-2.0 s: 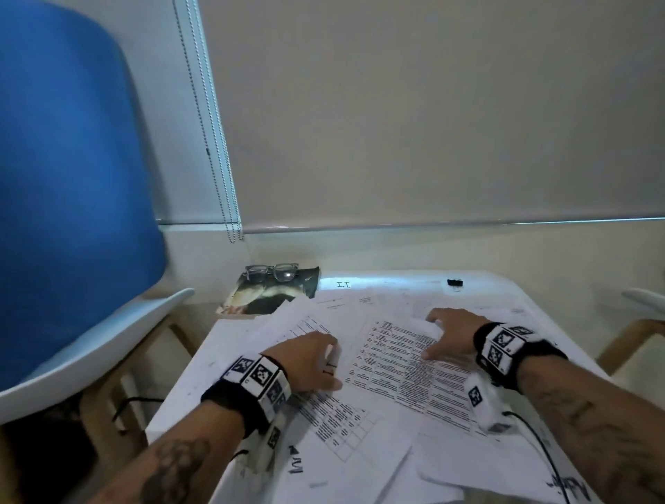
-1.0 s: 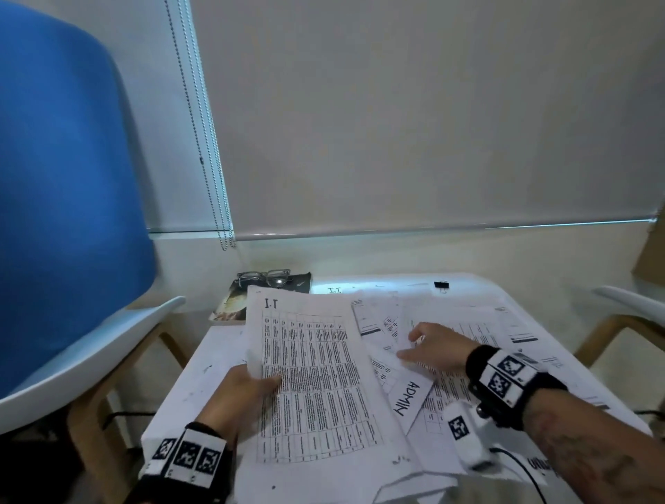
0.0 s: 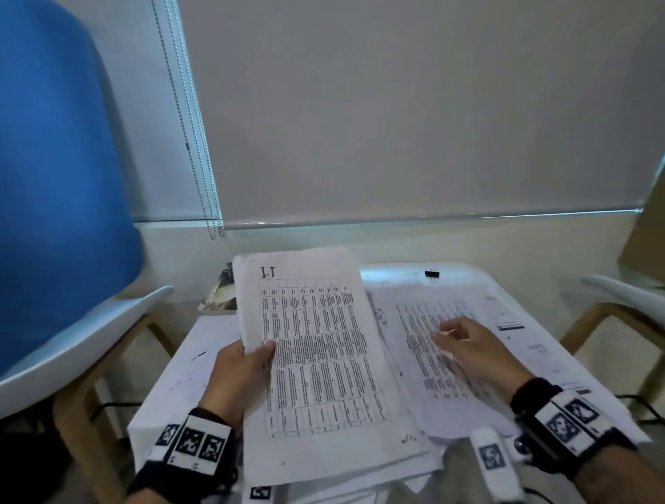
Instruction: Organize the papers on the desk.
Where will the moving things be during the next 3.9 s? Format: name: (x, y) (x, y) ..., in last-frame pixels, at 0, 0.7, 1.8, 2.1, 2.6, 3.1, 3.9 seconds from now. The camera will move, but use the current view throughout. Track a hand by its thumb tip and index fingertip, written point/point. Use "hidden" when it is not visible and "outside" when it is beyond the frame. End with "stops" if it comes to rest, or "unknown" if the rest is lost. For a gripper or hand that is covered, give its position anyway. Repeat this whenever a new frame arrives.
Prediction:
stack of printed papers: (322, 362) (328, 377) (325, 353) (292, 386) (290, 366) (319, 330) (308, 376)
printed table sheet: (442, 353) (453, 346) hidden hidden hidden hidden hidden
form with dark header bars: hidden hidden hidden (376, 356) (381, 319) (398, 291) hidden
left hand: (271, 345)/(278, 347) (279, 350)/(283, 360) (263, 341)/(269, 328) (242, 361)/(233, 336) (238, 351)/(244, 342) (257, 326)/(268, 316) (258, 357)/(264, 352)
right hand: (433, 332)/(436, 333) (483, 356)/(529, 353) (401, 335)/(390, 352) (388, 332)/(400, 337) (400, 301)/(412, 307) (403, 297)/(410, 303) (388, 355)/(406, 351)

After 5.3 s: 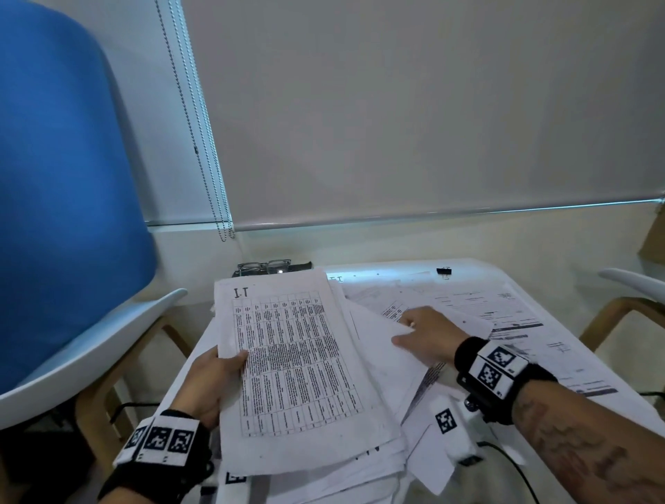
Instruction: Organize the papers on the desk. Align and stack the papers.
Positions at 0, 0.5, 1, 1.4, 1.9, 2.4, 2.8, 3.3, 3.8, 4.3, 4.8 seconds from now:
stack of printed papers: (296, 369) (326, 337) (350, 201) (342, 302) (342, 275) (325, 358) (328, 336) (347, 280) (322, 298) (285, 320) (295, 347)
table sheet marked I.T: hidden hidden (396, 388) (396, 388) (396, 388) (396, 388) (428, 306) hidden hidden hidden hidden
left hand: (244, 357)/(253, 349) (271, 336)/(278, 322) (285, 229)/(257, 202) (303, 307)/(293, 302) (296, 308)/(299, 308) (283, 357)/(274, 370) (283, 339)/(287, 341) (299, 289)/(300, 295) (277, 316)/(256, 285) (236, 331)/(242, 316) (245, 356)/(253, 345)
right hand: (393, 337)/(400, 338) (408, 312)/(391, 321) (395, 232)/(395, 229) (386, 297)/(396, 296) (378, 310)/(378, 302) (446, 336)/(480, 304) (453, 274)/(457, 260) (452, 160)/(417, 184) (366, 290)/(379, 294) (406, 300)/(425, 291) (416, 301)/(425, 283)

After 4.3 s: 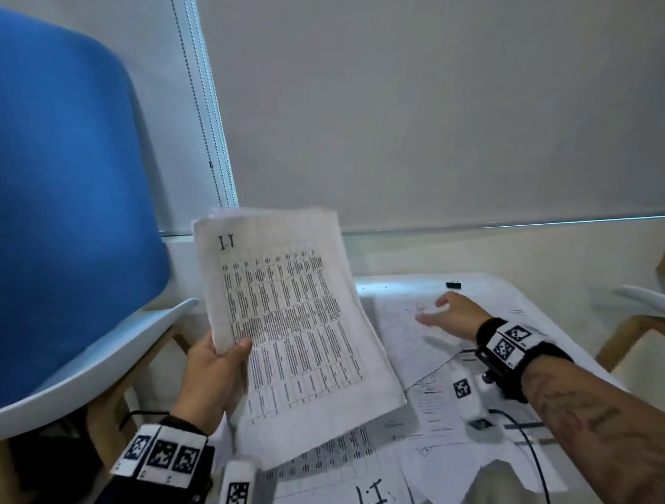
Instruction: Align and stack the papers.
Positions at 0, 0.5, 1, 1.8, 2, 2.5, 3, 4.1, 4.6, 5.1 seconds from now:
stack of printed papers: (293, 333) (302, 359) (353, 326) (320, 300) (297, 305) (280, 353) (262, 341) (300, 384) (308, 392) (305, 396)
table sheet with large I.T label: (327, 452) (327, 452) (327, 452) (327, 452) (327, 452) (324, 445) (336, 412) (301, 381) hidden hidden
form with dark header bars: hidden hidden hidden (391, 346) (391, 346) (391, 346) (391, 346) (391, 346) (399, 370) (423, 278)
left hand: (245, 343)/(251, 328) (254, 368)/(261, 357) (295, 330)/(302, 314) (282, 337)/(285, 327) (260, 330)/(270, 325) (254, 362)/(249, 364) (228, 364)/(232, 351) (236, 344)/(269, 351) (256, 398)/(263, 383) (253, 396)/(262, 383)
right hand: (414, 314)/(433, 305) (424, 316)/(434, 298) (418, 252)/(395, 237) (363, 312)/(372, 315) (371, 293)/(358, 314) (362, 357)/(359, 372) (377, 381)/(369, 359) (332, 356)/(334, 349) (415, 344)/(435, 333) (450, 243)/(449, 239)

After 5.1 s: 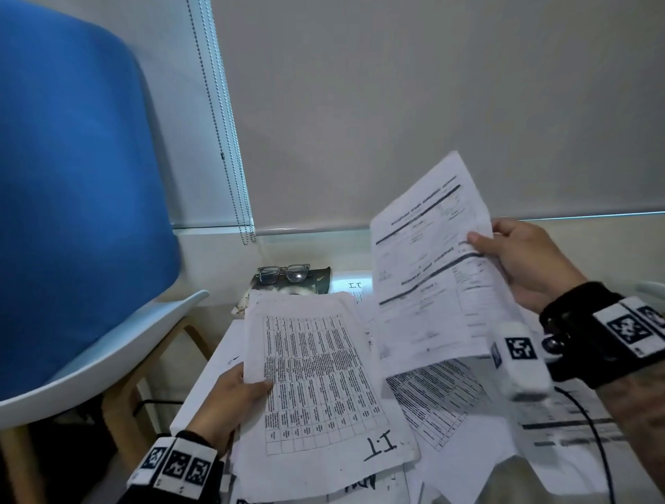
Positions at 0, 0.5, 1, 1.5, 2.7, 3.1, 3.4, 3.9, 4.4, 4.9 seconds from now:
stack of printed papers: (317, 390) (323, 391) (322, 400) (321, 401) (369, 358) (375, 281) (372, 286) (368, 294) (357, 296) (317, 360)
form with dark header bars: (442, 272) (332, 389) hidden hidden hidden hidden hidden hidden hidden hidden
form with dark header bars: (540, 400) (540, 400) (538, 372) (548, 382) (393, 377) hidden hidden hidden hidden hidden
printed table sheet: (436, 400) (436, 400) (436, 400) (436, 400) hidden hidden hidden hidden hidden (431, 386)
left hand: (266, 388)/(274, 376) (281, 368)/(279, 371) (279, 383)/(276, 376) (280, 385)/(283, 378) (292, 333)/(321, 333) (319, 308)/(310, 290) unknown
right hand: (468, 237)/(467, 232) (371, 356)/(383, 371) (547, 358)/(598, 341) (571, 366)/(617, 369) (430, 325)/(436, 321) (424, 273)/(427, 252) unknown

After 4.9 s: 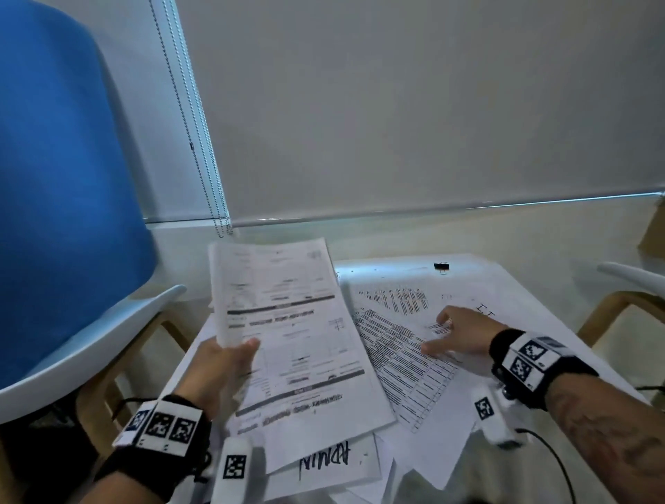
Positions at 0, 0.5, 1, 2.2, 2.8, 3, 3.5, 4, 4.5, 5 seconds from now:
stack of printed papers: (293, 348) (301, 360) (287, 368) (255, 337) (256, 357) (254, 354) (303, 361) (297, 375) (309, 365) (305, 364)
printed table sheet: (405, 369) (408, 347) (360, 305) (253, 334) hidden hidden hidden hidden hidden hidden
table sheet marked ADMIN: (317, 457) (317, 457) (317, 457) (317, 457) (304, 440) (328, 412) (389, 203) (342, 358) (306, 355) (305, 361)
table sheet marked I.T: hidden hidden (409, 391) (409, 391) (409, 391) (409, 391) (409, 391) (424, 382) (434, 376) (440, 373)
left hand: (255, 342)/(258, 335) (262, 358)/(265, 355) (263, 355)/(268, 351) (209, 342)/(210, 328) (216, 367)/(226, 356) (212, 366)/(227, 355) (260, 352)/(268, 338) (258, 345)/(270, 345) (271, 367)/(275, 364) (268, 369)/(269, 368)
right hand: (420, 348)/(438, 324) (437, 328)/(445, 309) (404, 312)/(401, 298) (386, 319)/(392, 315) (350, 362)/(351, 368) (355, 323)/(355, 331) (473, 145)/(459, 146) (399, 313)/(397, 320) (361, 312)/(362, 318) (406, 328)/(399, 310)

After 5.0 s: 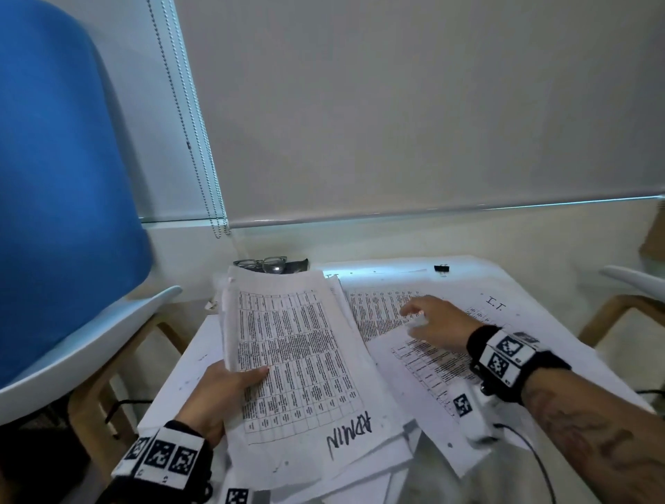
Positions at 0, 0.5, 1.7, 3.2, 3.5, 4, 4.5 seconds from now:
stack of printed papers: (303, 369) (302, 368) (311, 377) (304, 380) (314, 372) (326, 199) (329, 275)
table sheet marked I.T: (442, 379) (447, 373) (313, 371) (304, 399) hidden hidden hidden
hole-punched table sheet marked I.T.: hidden hidden hidden (354, 310) (315, 354) hidden hidden
left hand: (265, 374)/(266, 372) (271, 379)/(266, 379) (272, 362)/(267, 371) (252, 348)/(260, 358) (275, 358)/(267, 363) (281, 261)/(272, 238) (301, 289)/(297, 271)
right hand: (406, 332)/(399, 314) (422, 354)/(415, 322) (348, 316)/(346, 327) (403, 288)/(401, 291) (352, 325)/(348, 312) (358, 220)/(377, 223) (357, 277)/(366, 274)

